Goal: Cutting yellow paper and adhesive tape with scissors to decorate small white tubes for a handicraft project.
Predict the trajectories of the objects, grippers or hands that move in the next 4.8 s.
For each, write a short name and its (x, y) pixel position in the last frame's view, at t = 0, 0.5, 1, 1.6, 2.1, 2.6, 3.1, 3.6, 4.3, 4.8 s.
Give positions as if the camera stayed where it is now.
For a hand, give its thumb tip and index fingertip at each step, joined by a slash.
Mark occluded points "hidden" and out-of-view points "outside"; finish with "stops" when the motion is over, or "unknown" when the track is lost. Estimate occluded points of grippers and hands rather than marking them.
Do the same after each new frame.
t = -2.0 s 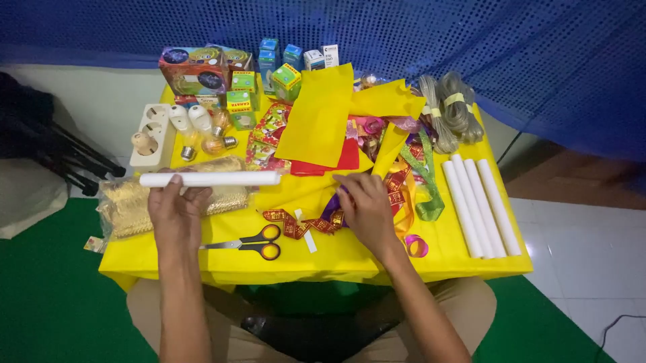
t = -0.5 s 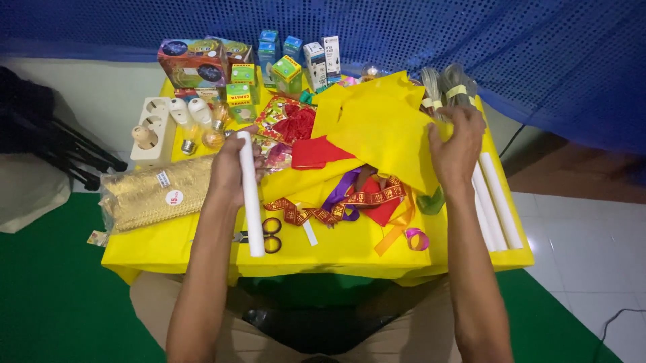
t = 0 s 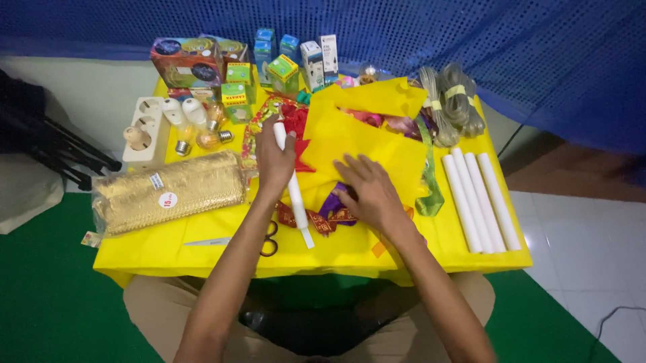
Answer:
white tube: (292, 182) (296, 173) (293, 175) (292, 130) (259, 204) (285, 192) (270, 196) (296, 168) stops
large yellow sheet: (363, 154) (356, 167) (358, 179) (359, 223) (373, 227) (373, 236) (373, 236) (373, 236) (382, 216) (373, 160)
folded yellow scrap sheet: (363, 98) (363, 98) (372, 102) (326, 124) (330, 136) (325, 142) (330, 133) (320, 116) stops
yellow tape roll: hidden hidden hidden hidden hidden hidden (365, 81) (350, 124) (299, 122) (292, 150)
lilac ribbon: hidden hidden hidden (380, 139) (380, 139) (380, 139) (375, 123) (291, 121) hidden hidden
left hand: (291, 134)/(276, 115) (294, 137)/(283, 114) (292, 140)/(283, 118) (300, 133)/(301, 111) (323, 176)/(337, 161) (317, 178)/(332, 171) (316, 149)/(332, 133) (333, 153)/(325, 126) (298, 108)/(295, 108) (298, 162)/(302, 138)
right hand: (336, 193)/(333, 165) (373, 146)/(376, 121) (386, 136)/(417, 117) (349, 187)/(341, 182) (379, 171)/(414, 155) (364, 147)/(360, 140) (379, 81)/(381, 69) (363, 146)/(372, 124) (342, 201)/(348, 164) (353, 111)/(356, 90)

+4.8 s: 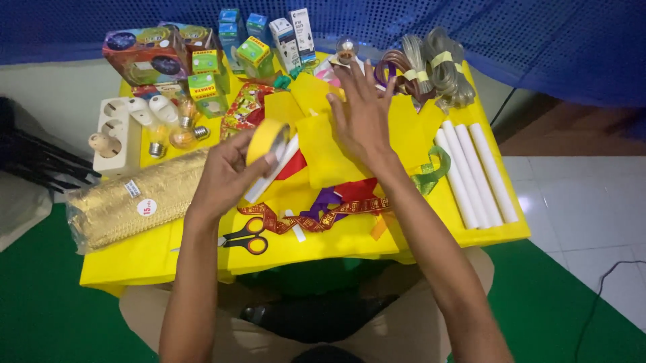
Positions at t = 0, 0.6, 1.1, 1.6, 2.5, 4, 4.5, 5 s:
yellow tape roll: (268, 144) (287, 231) (288, 272) (279, 264) (285, 257) (298, 285) (288, 292) (283, 294)
left hand: (275, 157)/(278, 130) (299, 255)/(270, 246) (292, 297)/(287, 293) (306, 297)/(300, 286) (306, 282)/(303, 277) (310, 281)/(309, 272) (294, 279)/(304, 282) (282, 282)/(293, 285)
right hand: (331, 94)/(333, 70) (310, 251)/(315, 226) (320, 265)/(301, 255) (305, 287)/(304, 272) (310, 268)/(314, 251) (306, 277)/(304, 266) (295, 277)/(298, 273) (252, 241)/(250, 236)

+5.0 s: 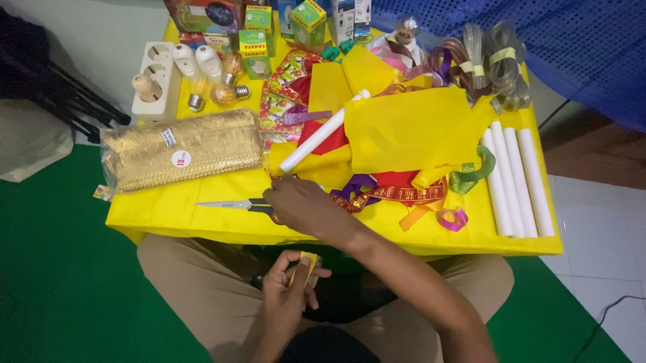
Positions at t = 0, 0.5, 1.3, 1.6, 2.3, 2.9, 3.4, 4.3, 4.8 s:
yellow tape roll: (306, 269) (309, 265) (314, 257) (314, 257) (312, 258) (314, 261) (309, 258) stops
black-handled scissors: (251, 205) (355, 242) (360, 258) (361, 257) (362, 258) (365, 262) stops
left hand: (307, 257)/(315, 261) (315, 252)/(320, 260) (325, 247)/(329, 249) (325, 247)/(329, 249) (325, 247)/(331, 253) (326, 250)/(333, 257) (321, 246)/(325, 245) (325, 244)/(331, 250) (324, 244)/(330, 240)
right hand: (279, 212)/(278, 206) (364, 290)/(352, 256) (383, 281)/(358, 266) (381, 281)/(360, 266) (383, 275)/(360, 262) (381, 293)/(359, 271) (391, 293)/(365, 275) (385, 293)/(362, 275) (386, 291)/(361, 270)

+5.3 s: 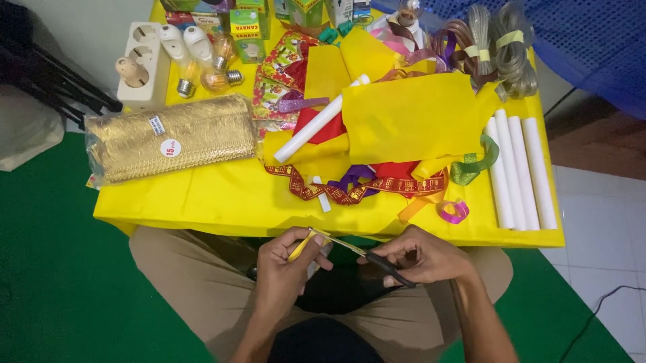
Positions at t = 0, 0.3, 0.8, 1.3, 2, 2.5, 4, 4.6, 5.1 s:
yellow tape roll: (306, 248) (306, 247) (305, 247) (283, 228) (275, 232) (271, 240) (308, 271) (318, 257) (309, 255)
black-handled scissors: (365, 254) (365, 254) (367, 252) (369, 253) (392, 211) (329, 192) (315, 216) (320, 206) (354, 215)
small yellow tape piece: hidden hidden hidden (319, 231) (308, 232) (298, 233) (219, 231) stops
left hand: (320, 236)/(326, 237) (320, 236)/(327, 237) (318, 236)/(326, 239) (311, 235)/(298, 219) (297, 228)/(283, 216) (291, 232)/(274, 223) (313, 266)/(317, 245) (327, 252)/(328, 228) (315, 241)/(326, 244)
right hand: (383, 284)/(359, 260) (382, 284)/(361, 263) (381, 278)/(364, 261) (390, 274)/(370, 253) (360, 242)/(370, 232) (305, 223)/(311, 210) (321, 247)/(323, 238) (326, 234)/(323, 221) (356, 263)/(349, 230)

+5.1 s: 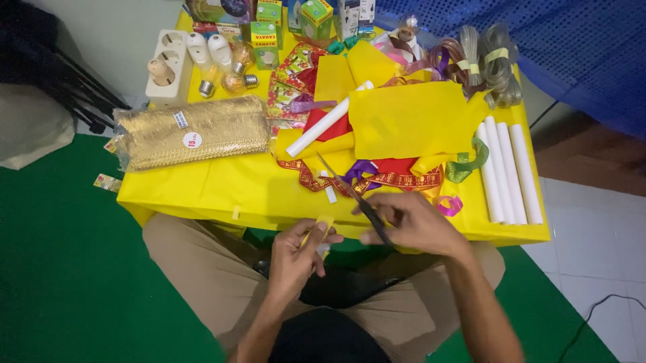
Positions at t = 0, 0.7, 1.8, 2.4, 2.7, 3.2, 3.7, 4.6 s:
yellow tape roll: (317, 238) (318, 238) (315, 238) (291, 223) (295, 214) (286, 220) (286, 226) (319, 263)
black-handled scissors: (359, 200) (367, 234) (367, 234) (372, 229) (368, 230) (379, 191) (338, 181) (220, 188)
small yellow tape piece: hidden hidden hidden hidden (324, 221) (319, 217) (313, 212) (242, 213)
left hand: (324, 224)/(332, 229) (324, 218)/(333, 218) (324, 218)/(334, 221) (302, 208)/(306, 203) (318, 220)/(313, 203) (308, 206)/(300, 203) (303, 217)/(295, 210) (332, 262)/(329, 257)
right hand: (361, 242)/(354, 215) (378, 269)/(375, 256) (378, 267)/(377, 254) (395, 249)/(379, 232) (398, 245)/(376, 225) (344, 222)/(350, 201) (316, 209)/(322, 198) (244, 209)/(236, 187)

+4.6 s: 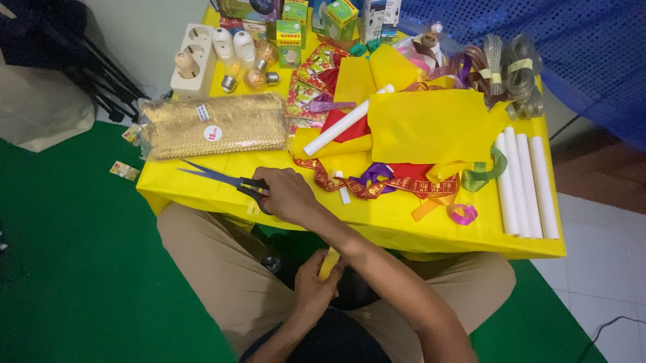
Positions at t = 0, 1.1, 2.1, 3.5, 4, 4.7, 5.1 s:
yellow tape roll: (329, 263) (346, 235) (336, 237) (334, 232) (331, 236) (313, 209) (301, 209)
black-handled scissors: (237, 183) (343, 201) (386, 233) (383, 231) (388, 224) (387, 230) (385, 211)
left hand: (342, 263)/(340, 258) (355, 239)/(351, 210) (341, 216)/(351, 219) (341, 214)/(350, 222) (341, 221)/(344, 234) (335, 217)/(332, 200) (326, 206)/(316, 195)
right hand: (259, 205)/(252, 183) (357, 219)/(351, 205) (393, 273)/(399, 257) (391, 265)/(388, 253) (396, 257)/(392, 241) (422, 246)/(398, 224) (385, 244)/(387, 220)

